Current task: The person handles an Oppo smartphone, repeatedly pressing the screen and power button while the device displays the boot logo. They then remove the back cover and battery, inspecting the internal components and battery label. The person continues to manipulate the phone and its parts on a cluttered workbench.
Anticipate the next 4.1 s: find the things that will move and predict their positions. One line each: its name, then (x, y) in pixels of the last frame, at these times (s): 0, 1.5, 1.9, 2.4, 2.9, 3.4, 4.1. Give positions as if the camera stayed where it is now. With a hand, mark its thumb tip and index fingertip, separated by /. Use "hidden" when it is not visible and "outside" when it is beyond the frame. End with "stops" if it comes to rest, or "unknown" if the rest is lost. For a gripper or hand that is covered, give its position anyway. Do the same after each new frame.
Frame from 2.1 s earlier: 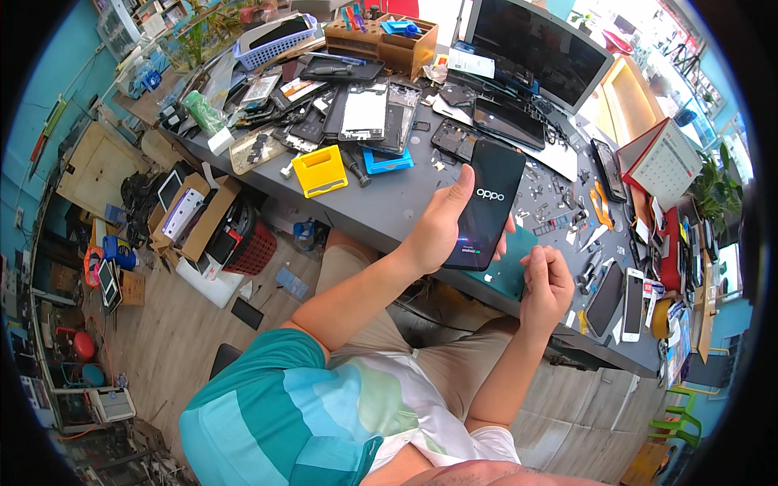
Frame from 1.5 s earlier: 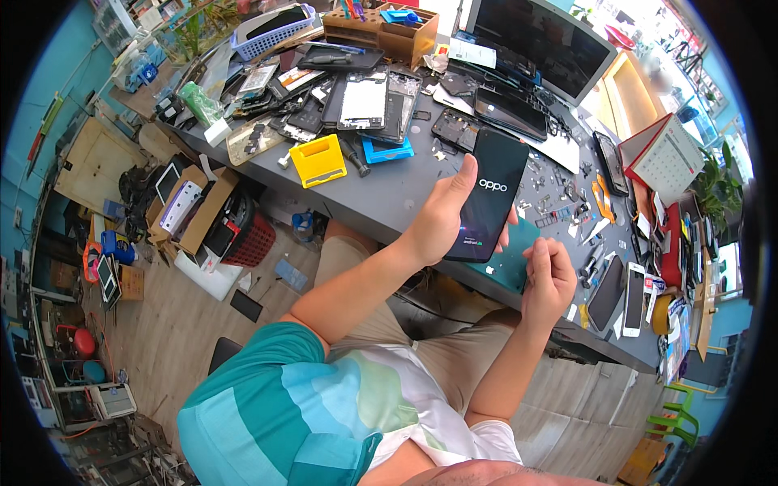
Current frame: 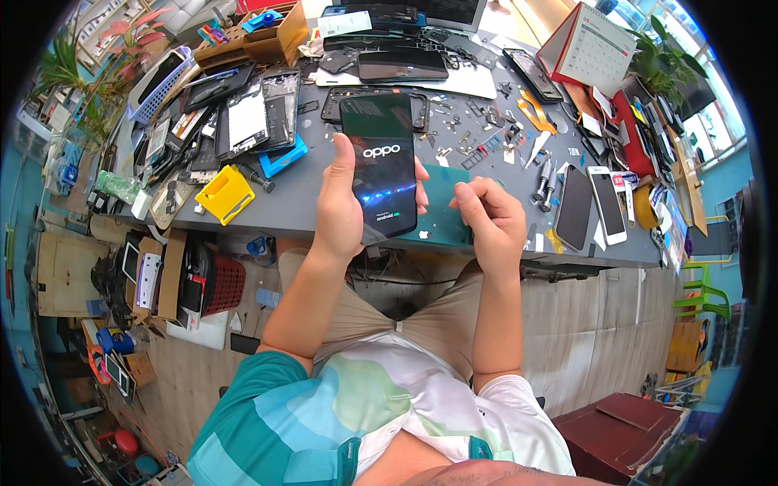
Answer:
black Oppo smartphone with open back: (382, 164) (386, 158) (427, 138) (434, 152) (423, 177) (421, 181) (421, 187)
left hand: (329, 133)/(412, 162) (346, 132)/(412, 148) (409, 145)/(389, 99) (414, 164)/(400, 119) (411, 164)/(415, 142) (403, 162)/(412, 147) (401, 167)/(412, 156)
right hand: (459, 188)/(457, 205) (389, 223)/(406, 183) (447, 195)/(459, 168) (468, 195)/(461, 174) (455, 211)/(453, 186) (455, 214)/(452, 190) (456, 220)/(452, 195)

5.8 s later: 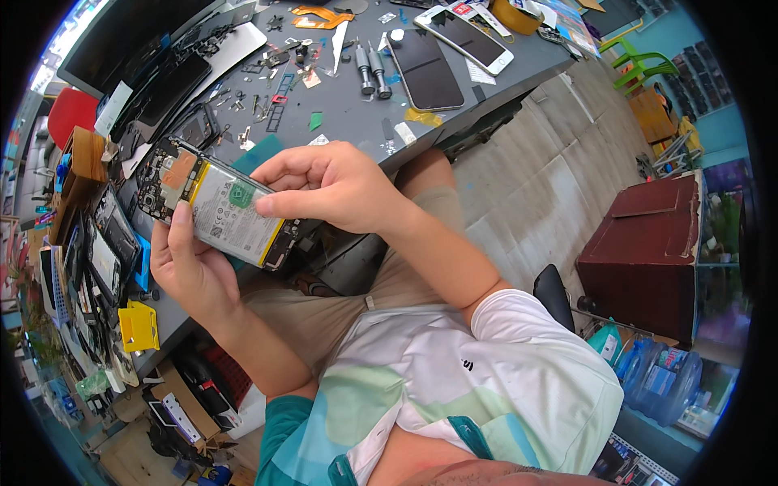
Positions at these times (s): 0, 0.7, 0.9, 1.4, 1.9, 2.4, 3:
black Oppo smartphone with open back: (219, 203) (219, 192) (219, 192) (219, 192) (217, 191) (208, 197) (208, 189)
left hand: (173, 208)/(179, 196) (190, 202)/(182, 180) (192, 202)/(184, 180) (188, 202)/(183, 180) (189, 201)/(179, 177) (172, 207)/(172, 190) (173, 205)/(175, 190)
right hand: (265, 209)/(246, 188) (264, 200)/(247, 180) (264, 200)/(248, 181) (264, 200)/(247, 181) (263, 200)/(245, 179) (256, 203)/(243, 185) (253, 198)/(242, 182)

